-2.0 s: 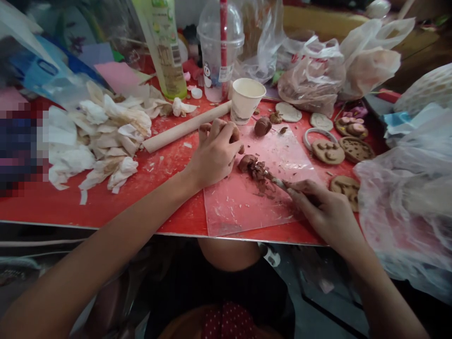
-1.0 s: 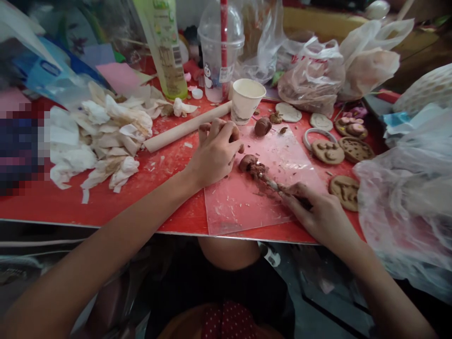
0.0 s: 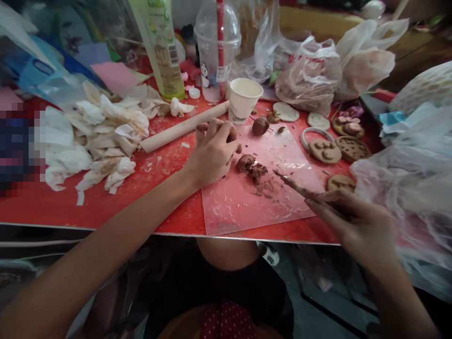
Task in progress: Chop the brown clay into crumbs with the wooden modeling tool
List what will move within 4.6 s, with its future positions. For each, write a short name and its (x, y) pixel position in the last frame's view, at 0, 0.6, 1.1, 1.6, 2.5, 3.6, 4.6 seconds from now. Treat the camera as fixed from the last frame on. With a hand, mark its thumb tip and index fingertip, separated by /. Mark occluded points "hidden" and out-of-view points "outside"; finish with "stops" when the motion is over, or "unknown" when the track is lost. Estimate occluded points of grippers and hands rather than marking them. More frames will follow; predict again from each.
wooden modeling tool: (304, 192) (290, 190) (284, 193) (287, 189) (293, 196) (294, 167) (287, 167)
right hand: (306, 205)/(307, 205) (294, 201)/(294, 203) (290, 211)/(292, 215) (296, 197)/(298, 202) (302, 203)/(306, 209) (299, 179)/(296, 174) (292, 174)/(295, 177)

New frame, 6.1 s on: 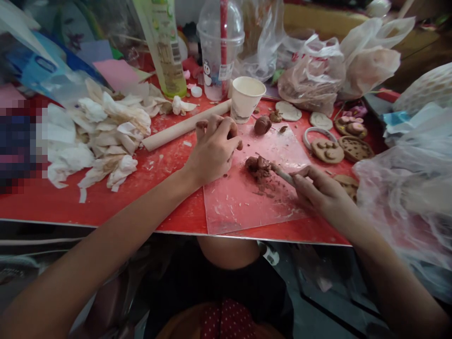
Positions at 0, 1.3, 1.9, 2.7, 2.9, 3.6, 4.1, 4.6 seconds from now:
wooden modeling tool: (286, 177) (295, 189) (296, 185) (293, 186) (291, 186) (303, 186) (290, 185) (289, 192)
right hand: (292, 177)/(297, 187) (298, 201)/(297, 200) (303, 196)/(301, 195) (299, 193)/(304, 200) (298, 198)/(297, 197) (309, 193)/(315, 200) (298, 196)/(296, 197) (304, 213)/(290, 205)

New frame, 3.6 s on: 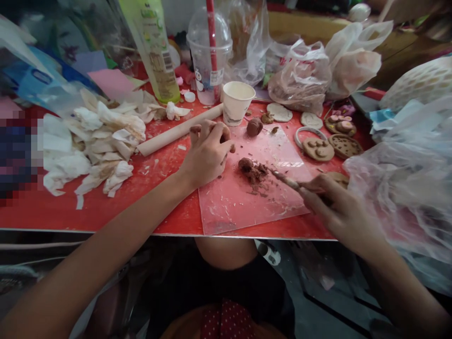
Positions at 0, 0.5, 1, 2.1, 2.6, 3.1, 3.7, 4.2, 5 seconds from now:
wooden modeling tool: (294, 185) (282, 184) (281, 191) (292, 175) (237, 165) (223, 170) (226, 183) (216, 196) (227, 176)
left hand: (224, 149)/(227, 153) (224, 148)/(228, 152) (223, 148)/(227, 153) (220, 143)/(229, 143) (246, 172)/(239, 187) (218, 174)/(222, 173) (215, 197)/(220, 178) (199, 209)/(207, 193) (220, 187)/(219, 183)
right hand: (300, 191)/(306, 198) (290, 195)/(289, 196) (296, 211)/(283, 203) (294, 183)/(286, 182) (238, 188)/(271, 153) (272, 124)/(267, 108) (268, 135)/(261, 131) stops

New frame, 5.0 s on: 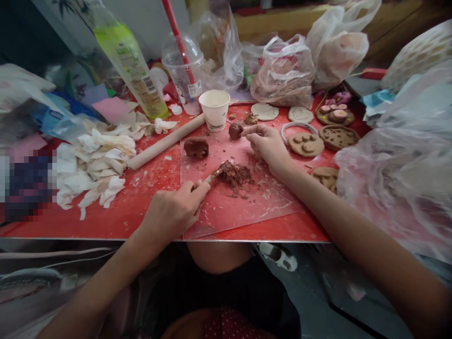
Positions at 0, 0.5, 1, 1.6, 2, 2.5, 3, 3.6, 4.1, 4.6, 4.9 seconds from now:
wooden modeling tool: (206, 182) (203, 196) (197, 182) (208, 182) (208, 187) (197, 200) (202, 181) (204, 190) (193, 175) (208, 188) (210, 188)
left hand: (197, 193)/(200, 189) (183, 210)/(201, 197) (184, 189)/(188, 182) (200, 190)/(201, 180) (200, 193)/(201, 187) (190, 202)/(188, 202) (192, 194)/(200, 183) (195, 205)/(204, 190) (188, 185)/(189, 179) (201, 195)/(201, 194) (199, 201)/(206, 187)

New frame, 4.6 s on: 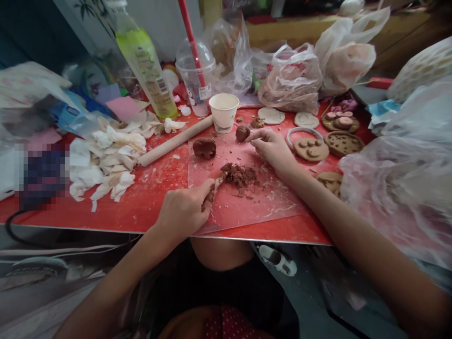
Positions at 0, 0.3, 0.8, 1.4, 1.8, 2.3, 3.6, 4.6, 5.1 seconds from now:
wooden modeling tool: (215, 186) (217, 186) (207, 186) (218, 187) (214, 192) (204, 184) (206, 196) (207, 197) (220, 188)
left hand: (209, 193)/(208, 193) (207, 199)/(213, 186) (194, 202)/(202, 193) (208, 195)/(213, 190) (199, 206)/(207, 193) (198, 190)/(201, 180) (198, 202)/(201, 197) (194, 212)/(202, 196) (214, 194)/(215, 188)

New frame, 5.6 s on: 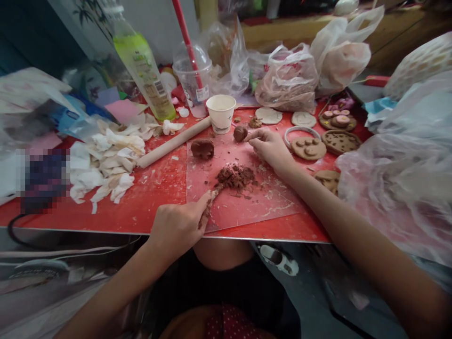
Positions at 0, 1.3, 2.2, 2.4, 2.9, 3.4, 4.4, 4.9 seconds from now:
wooden modeling tool: (212, 197) (198, 193) (218, 203) (220, 193) (212, 201) (219, 191) (207, 155) (319, 129)
left hand: (203, 205)/(204, 197) (193, 202)/(195, 197) (202, 214)/(217, 199) (204, 207)/(218, 194) (198, 214)/(209, 199) (208, 201)/(215, 192) (206, 169)/(201, 172) (241, 207)/(252, 195)
right hand: (252, 144)/(246, 143) (251, 143)/(247, 142) (251, 143)/(246, 142) (252, 144)/(246, 143) (252, 144)/(246, 143) (252, 144)/(246, 143) (208, 154)/(198, 159) (304, 128)/(308, 139)

